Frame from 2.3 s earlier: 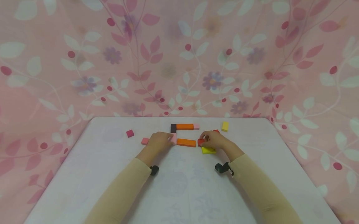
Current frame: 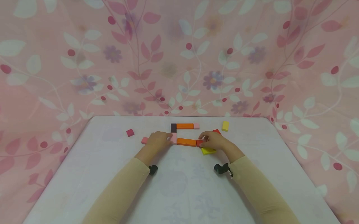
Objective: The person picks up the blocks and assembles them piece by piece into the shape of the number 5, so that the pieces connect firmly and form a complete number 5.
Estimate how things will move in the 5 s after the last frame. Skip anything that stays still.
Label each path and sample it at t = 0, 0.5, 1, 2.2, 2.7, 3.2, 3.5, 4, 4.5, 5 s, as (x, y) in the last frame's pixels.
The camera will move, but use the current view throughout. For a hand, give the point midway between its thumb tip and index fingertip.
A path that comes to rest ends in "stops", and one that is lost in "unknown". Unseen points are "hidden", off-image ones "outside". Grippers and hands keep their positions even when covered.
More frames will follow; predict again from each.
red rectangular block: (217, 132) (217, 132) (217, 133) (215, 139) (213, 143) (211, 147) (210, 149) (207, 153) (204, 155) (204, 153)
bright yellow patterned block: (208, 151) (208, 151) (208, 151) (208, 151) (206, 153) (204, 154) (203, 155) (200, 157) (196, 158) (197, 158)
left hand: (171, 140) (171, 140) (178, 143) (175, 143) (173, 140) stops
right hand: (199, 143) (208, 139) (216, 135) (212, 141) (210, 145) (208, 148) (207, 150) (203, 154) stops

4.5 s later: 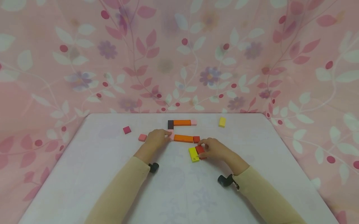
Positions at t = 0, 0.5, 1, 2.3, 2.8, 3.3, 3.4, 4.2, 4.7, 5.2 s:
right hand: (197, 152) (198, 150) (199, 151) (200, 149) (200, 149) (200, 150) (200, 150) (205, 144) (211, 131) (217, 125)

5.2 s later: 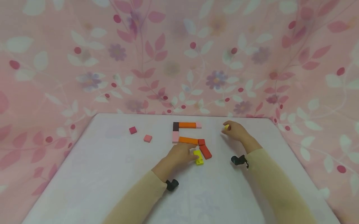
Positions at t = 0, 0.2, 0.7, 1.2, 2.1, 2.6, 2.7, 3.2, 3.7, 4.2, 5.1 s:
bright yellow patterned block: (199, 157) (198, 157) (199, 157) (198, 158) (193, 162) (190, 165) (190, 165) (186, 166) (184, 166) stops
pale yellow block: (227, 127) (227, 126) (228, 125) (227, 126) (224, 137) (221, 145) (220, 146) (215, 157) (210, 166) stops
left hand: (197, 154) (197, 155) (198, 157) (197, 159) (192, 163) (189, 167) (189, 168) (185, 168) stops
right hand: (222, 129) (225, 127) (228, 126) (227, 126) (223, 139) (220, 147) (219, 149) (213, 160) (207, 169) stops

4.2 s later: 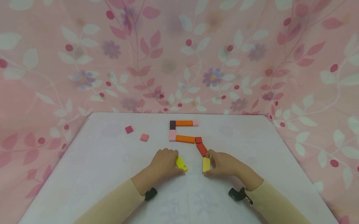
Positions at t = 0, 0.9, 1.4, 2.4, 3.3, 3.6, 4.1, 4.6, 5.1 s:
bright yellow patterned block: (181, 164) (181, 165) (181, 166) (188, 171) stops
left hand: (180, 167) (181, 165) (178, 164) (183, 173) stops

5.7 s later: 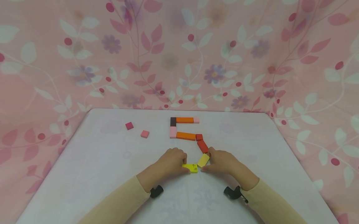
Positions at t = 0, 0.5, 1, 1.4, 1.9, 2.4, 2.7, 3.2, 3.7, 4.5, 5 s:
salmon pink square block: (145, 134) (145, 134) (145, 134) (145, 134) (145, 134) (145, 134) (145, 134) (145, 133) (145, 134) (157, 144) (163, 151)
left hand: (186, 170) (186, 170) (186, 169) (180, 167) (167, 156) (154, 144) (147, 137) (143, 133) (143, 133) (155, 145) (161, 152)
right hand: (204, 165) (204, 165) (205, 164) (203, 162) (198, 167) (194, 169) stops

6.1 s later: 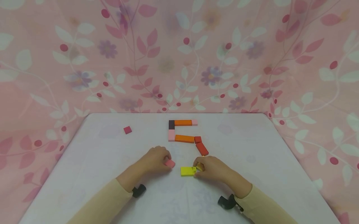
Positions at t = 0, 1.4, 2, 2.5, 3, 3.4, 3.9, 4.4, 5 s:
left hand: (169, 166) (175, 170) (175, 170) (175, 170) (175, 170) (174, 168) (160, 153) (140, 136) (126, 126)

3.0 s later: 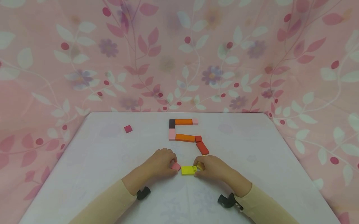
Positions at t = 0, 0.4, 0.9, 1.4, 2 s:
left hand: (175, 169) (175, 167) (160, 152) (140, 135) (126, 124)

